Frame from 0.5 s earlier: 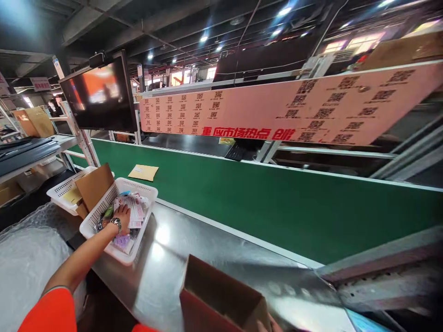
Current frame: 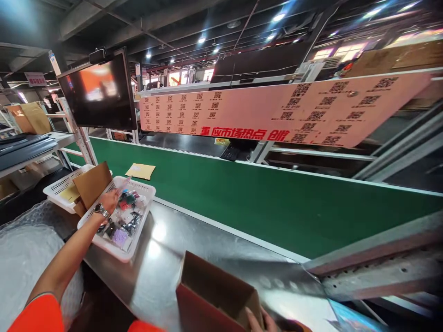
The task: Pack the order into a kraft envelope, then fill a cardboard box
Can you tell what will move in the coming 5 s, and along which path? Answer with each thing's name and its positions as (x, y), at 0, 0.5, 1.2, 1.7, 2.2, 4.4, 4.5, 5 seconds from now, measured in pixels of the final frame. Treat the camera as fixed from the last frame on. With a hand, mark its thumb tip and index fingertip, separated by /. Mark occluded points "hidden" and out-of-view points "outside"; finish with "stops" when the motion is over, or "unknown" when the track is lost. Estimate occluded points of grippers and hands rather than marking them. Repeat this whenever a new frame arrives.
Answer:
small brown cardboard box: hidden (221, 310) (221, 310) (213, 306) (206, 304) (216, 324) (217, 324) (228, 321)
pink printed leaflet: (119, 191) (192, 267) (228, 278) (206, 294) (210, 298) (222, 307) stops
white perforated plastic basket: (118, 218) (118, 218) (118, 218) (118, 218) (118, 218) (253, 264) stops
handful of red, green and clear packets: (127, 199) (127, 199) (127, 199) (127, 199) (127, 199) (127, 199) (127, 199) (259, 259)

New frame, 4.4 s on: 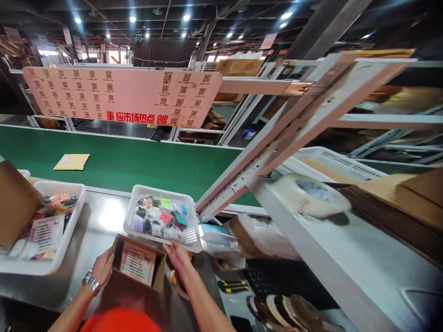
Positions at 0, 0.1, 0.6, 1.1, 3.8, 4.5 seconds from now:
small brown cardboard box: (135, 277) (135, 277) (143, 270) (143, 270) (138, 275) (144, 275)
handful of red, green and clear packets: (167, 216) (167, 216) (166, 215) (166, 223) (138, 265) (143, 268)
handful of blue, black and clear packets: (179, 220) (179, 220) (179, 220) (179, 220) (179, 220) (164, 222)
left hand: (113, 253)/(119, 248) (113, 253)/(119, 247) (120, 251)/(123, 244) (120, 251)/(124, 242) (117, 262)/(118, 240) (119, 266)/(121, 243)
right hand: (168, 235)/(172, 240) (167, 241)/(169, 245) (162, 235)/(164, 208) (167, 229)/(165, 222) (141, 256)/(130, 242) (151, 234)/(152, 209)

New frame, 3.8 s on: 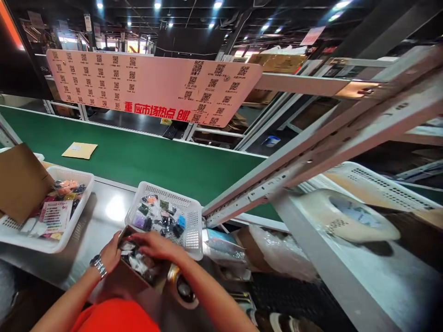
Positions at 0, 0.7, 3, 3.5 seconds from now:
handful of blue, black and clear packets: (173, 226) (168, 220) (142, 252) (152, 262)
left hand: (118, 251)/(121, 231) (120, 255)/(124, 234) (138, 253)/(142, 245) (137, 256)/(135, 254)
right hand: (142, 249)/(133, 234) (154, 229)/(157, 206) (149, 266)/(147, 257) (157, 259)/(154, 251)

